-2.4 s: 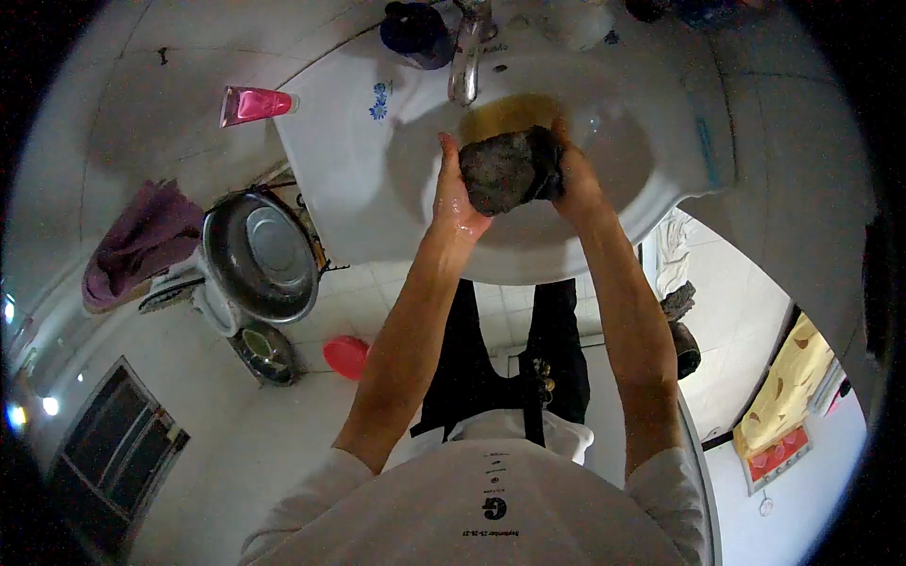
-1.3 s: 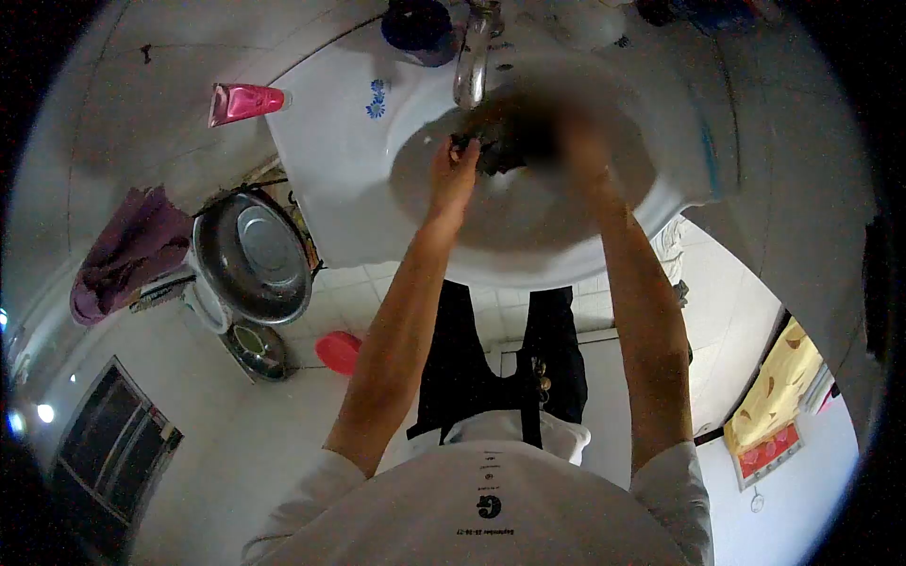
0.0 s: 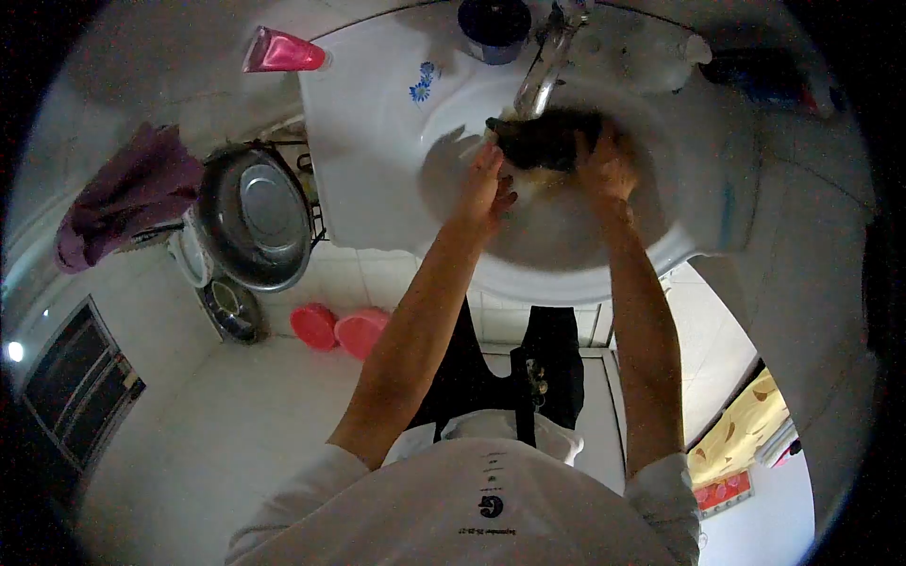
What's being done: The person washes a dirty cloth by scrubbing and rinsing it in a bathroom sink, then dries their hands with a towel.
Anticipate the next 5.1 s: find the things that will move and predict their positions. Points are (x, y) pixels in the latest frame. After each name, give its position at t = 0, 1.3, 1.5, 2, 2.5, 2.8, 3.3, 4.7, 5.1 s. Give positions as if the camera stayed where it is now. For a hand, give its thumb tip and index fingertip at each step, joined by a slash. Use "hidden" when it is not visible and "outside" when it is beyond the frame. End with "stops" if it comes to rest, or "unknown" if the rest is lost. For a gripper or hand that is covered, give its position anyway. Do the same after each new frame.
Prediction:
dark gray cloth: (544, 140) (503, 158) (500, 163) (536, 137) (495, 161) (519, 175) (524, 145) (516, 169) (523, 191)
left hand: (498, 151)/(500, 151) (478, 138)/(508, 134) (475, 139)/(508, 137) (498, 162)/(483, 147) (472, 133)/(498, 135) (503, 153)/(525, 152) (498, 153)/(498, 148) (501, 133)/(528, 142) (487, 171)/(503, 167)
right hand: (578, 139)/(605, 124) (504, 169)/(514, 137) (495, 192)/(501, 169) (583, 143)/(593, 125) (499, 195)/(499, 170) (514, 152)/(522, 144) (543, 150)/(561, 133) (489, 184)/(500, 182) (570, 165)/(574, 160)

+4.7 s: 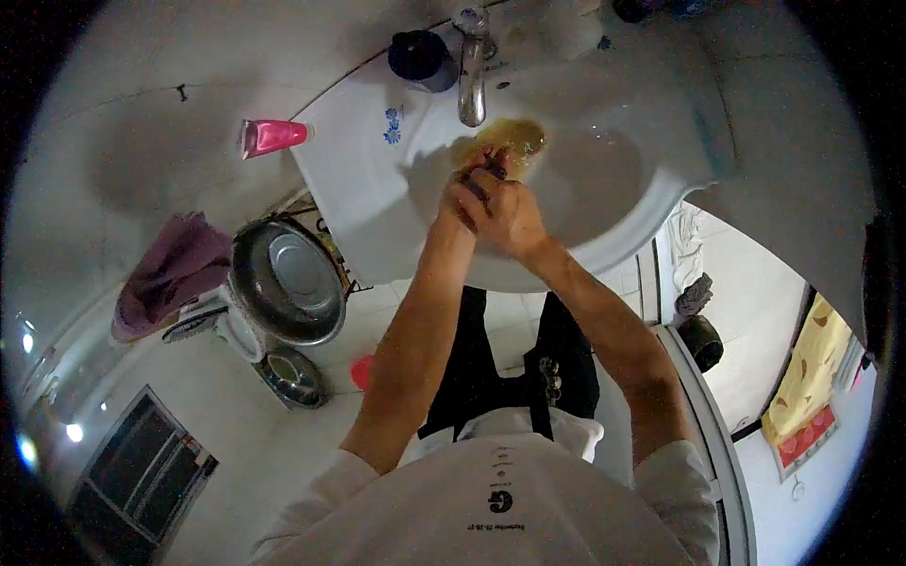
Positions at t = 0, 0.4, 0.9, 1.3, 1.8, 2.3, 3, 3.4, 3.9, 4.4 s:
dark gray cloth: (488, 173) (494, 188) (500, 226) (495, 234) (509, 230) (448, 301) (516, 286) (539, 269) (514, 300) (538, 217)
left hand: (468, 147)/(495, 146) (458, 182)/(472, 174) (456, 204)/(498, 201) (412, 196)/(459, 190) (423, 234)/(444, 220) (386, 236)/(452, 213) (473, 268)/(494, 219) (581, 333)/(542, 241) (546, 330)/(546, 288) (542, 253)/(501, 219)
right hand: (464, 192)/(475, 188) (522, 150)/(529, 146) (495, 234)/(494, 208) (535, 242)/(519, 212) (591, 215)/(585, 180) (493, 375)/(481, 356) (518, 259)/(519, 219) (543, 215)/(541, 210) (534, 313)/(530, 255) (538, 207)/(570, 181)

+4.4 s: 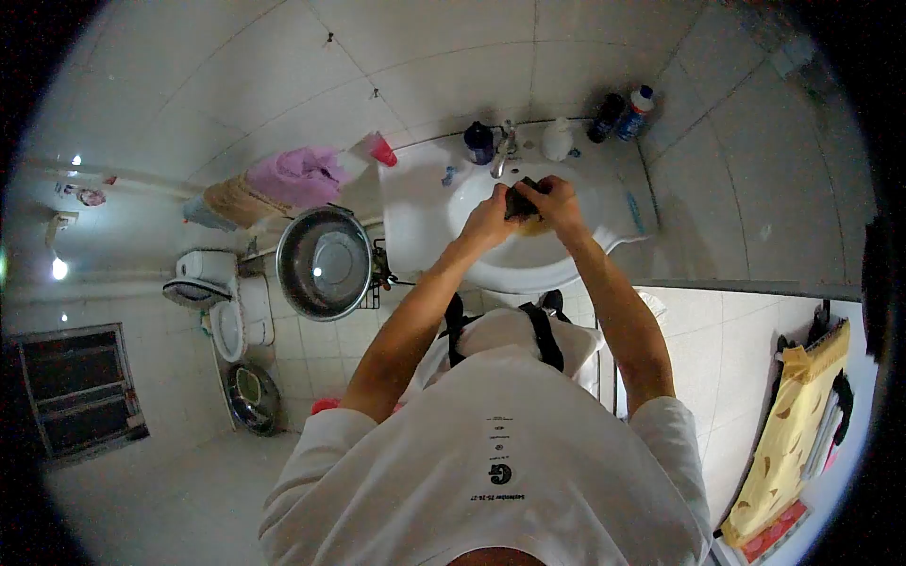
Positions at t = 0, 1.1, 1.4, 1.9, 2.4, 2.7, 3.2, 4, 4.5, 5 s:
left hand: (521, 217)/(505, 201) (533, 225)/(525, 222) (513, 206)/(512, 197) (518, 194)/(524, 181) (517, 199)/(519, 201) (537, 225)/(536, 227) (509, 212)/(510, 197) (510, 204)/(508, 193) (534, 221)/(527, 232) (510, 212)/(509, 188)
right hand: (521, 187)/(537, 189) (532, 200)/(529, 187) (533, 204)/(533, 195) (523, 216)/(520, 206) (533, 203)/(529, 167) (535, 210)/(523, 187) (520, 214)/(530, 203) (528, 201)/(524, 181) (531, 209)/(509, 187) (530, 200)/(531, 192)

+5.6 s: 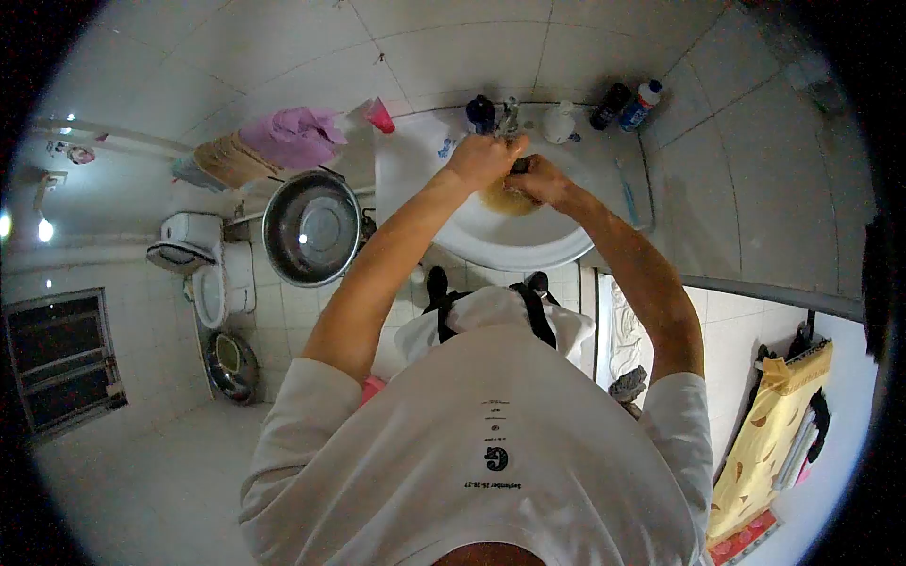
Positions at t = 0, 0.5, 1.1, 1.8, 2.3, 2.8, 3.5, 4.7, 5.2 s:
dark gray cloth: (520, 166) (513, 163) (501, 170) (512, 197) (513, 178) (503, 172) (468, 151) (454, 190) (502, 235)
left hand: (506, 153)/(515, 141) (503, 152)/(513, 131) (506, 185)/(501, 192) (513, 216)/(510, 198) (503, 172)/(504, 156) (505, 152)/(511, 143) (471, 183)/(457, 163) (438, 196)/(445, 171) (469, 226)/(461, 211)
right hand: (508, 186)/(508, 185) (505, 180)/(509, 179) (518, 194)/(520, 153) (517, 192)/(506, 178) (506, 190)/(510, 185) (495, 194)/(499, 193) (543, 157)/(533, 168) (494, 186)/(490, 180) (523, 213)/(515, 204)

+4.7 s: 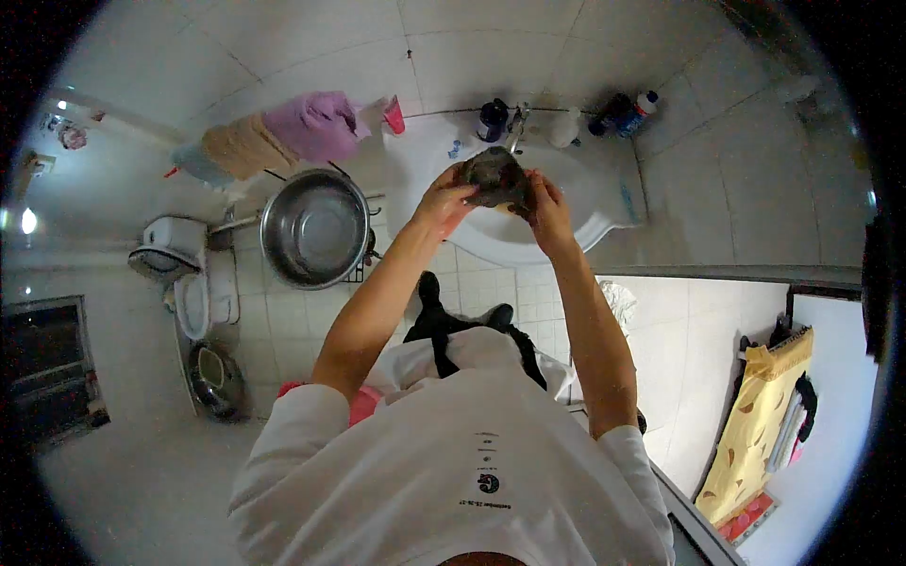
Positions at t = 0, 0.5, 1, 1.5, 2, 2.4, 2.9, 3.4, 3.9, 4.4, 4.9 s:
dark gray cloth: (495, 178) (535, 218) (528, 204) (499, 197) (463, 199) (444, 182) (474, 241) (466, 234) stops
purple towel: (313, 125) (313, 125) (313, 125) (313, 125) (313, 125) (313, 125) (313, 125) (313, 125) (313, 125) (309, 130) (330, 85)
left hand: (475, 185)/(479, 163) (503, 215)/(493, 202) (527, 191)/(536, 195) (455, 157)/(454, 160) (409, 172)/(402, 182) (397, 155)/(402, 159) (444, 263)/(439, 259) (428, 226)/(425, 227) (351, 168)/(354, 168) (304, 152)/(311, 146) (346, 72)/(335, 55)
right hand: (530, 177)/(522, 173) (556, 201)/(546, 194) (560, 197)/(539, 190) (556, 186)/(549, 183) (519, 201)/(518, 194) (516, 169)/(515, 159) (526, 272)/(524, 270) (512, 246)/(512, 241) (477, 198)/(476, 196) (525, 127)/(459, 130) (510, 125)/(485, 120)

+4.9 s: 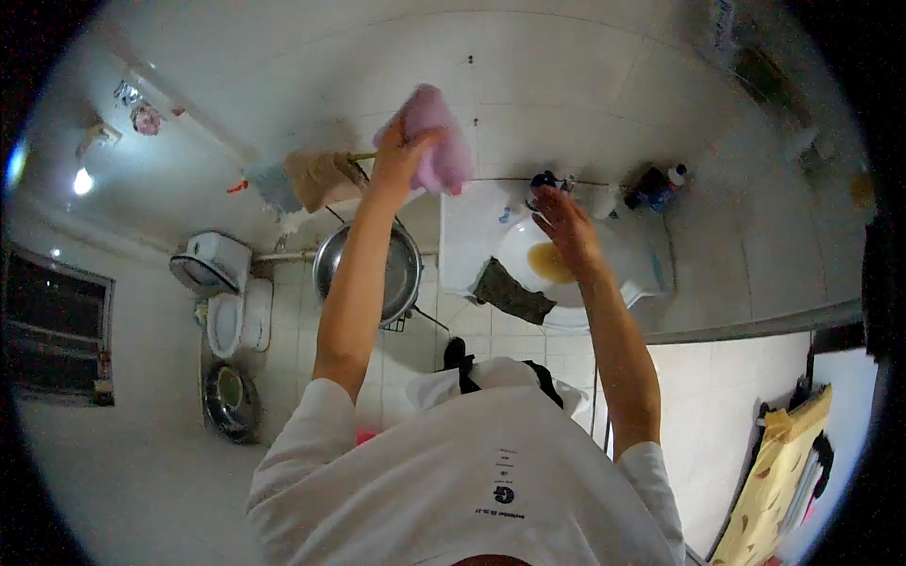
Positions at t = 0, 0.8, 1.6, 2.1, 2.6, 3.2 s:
purple towel: (429, 140) (554, 274) (561, 281) (585, 282) (553, 274) (581, 276)
left hand: (445, 132)/(432, 114) (580, 229)/(572, 193) (550, 228)/(559, 193) (578, 263)/(586, 224) (591, 289)/(597, 243) (513, 229)/(567, 233)
right hand: (568, 195)/(546, 189) (521, 271)/(547, 222) (535, 272)/(546, 230) (543, 269)/(565, 227) (542, 267)/(567, 232) (555, 253)/(571, 234)

